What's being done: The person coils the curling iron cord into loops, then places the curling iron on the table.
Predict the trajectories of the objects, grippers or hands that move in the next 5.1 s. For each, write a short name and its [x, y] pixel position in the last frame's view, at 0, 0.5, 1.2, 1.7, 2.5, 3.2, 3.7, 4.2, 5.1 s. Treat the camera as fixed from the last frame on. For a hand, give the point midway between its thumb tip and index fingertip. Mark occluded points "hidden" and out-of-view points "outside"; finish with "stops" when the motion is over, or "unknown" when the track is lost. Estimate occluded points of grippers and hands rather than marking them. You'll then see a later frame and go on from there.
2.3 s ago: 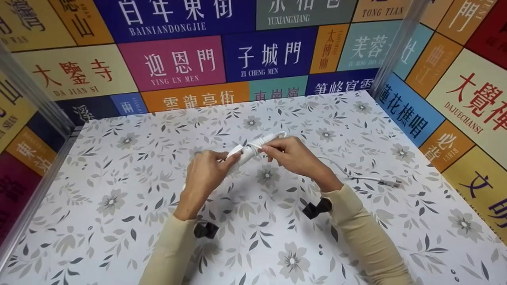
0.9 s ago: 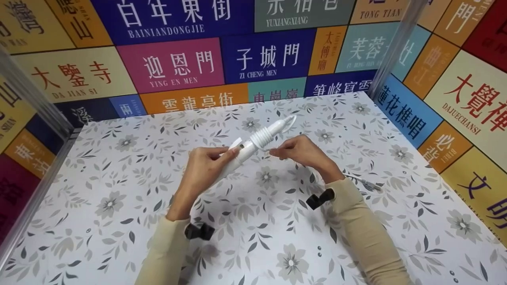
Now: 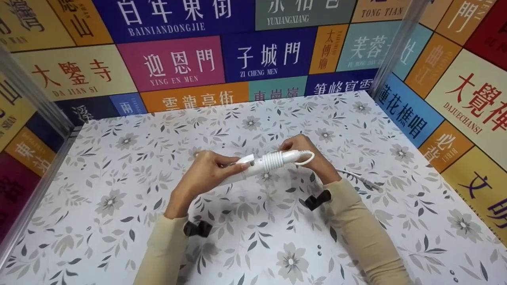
white curling iron with cord: [253, 167] [255, 179] [248, 165] [237, 146] [232, 141] [246, 153] [254, 176] [254, 184] [250, 175]
left hand: [251, 160] [257, 173] [247, 160] [235, 143] [227, 137] [245, 148] [256, 169] [255, 178] [250, 170]
right hand: [282, 152] [279, 150] [267, 148] [265, 149] [266, 152] [277, 147] [275, 150] [273, 153] [266, 153]

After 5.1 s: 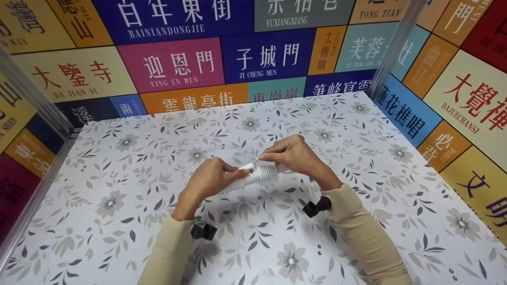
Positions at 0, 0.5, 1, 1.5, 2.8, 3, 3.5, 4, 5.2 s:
white curling iron with cord: [250, 175] [244, 162] [239, 148] [237, 144] [251, 180] [251, 182] [251, 181] [247, 172] [234, 152]
left hand: [250, 170] [243, 156] [239, 144] [235, 139] [249, 173] [250, 176] [252, 175] [246, 166] [232, 146]
right hand: [265, 154] [265, 151] [267, 156] [263, 154] [269, 162] [269, 163] [264, 163] [259, 156] [256, 158]

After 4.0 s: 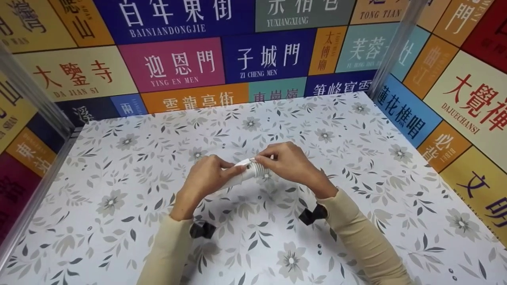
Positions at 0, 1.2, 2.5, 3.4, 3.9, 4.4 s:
white curling iron with cord: [247, 172] [234, 152] [248, 179] [247, 193] [250, 176] [252, 174]
left hand: [246, 166] [232, 146] [247, 170] [245, 186] [248, 172] [251, 169]
right hand: [260, 156] [256, 158] [265, 173] [258, 174] [262, 156] [265, 153]

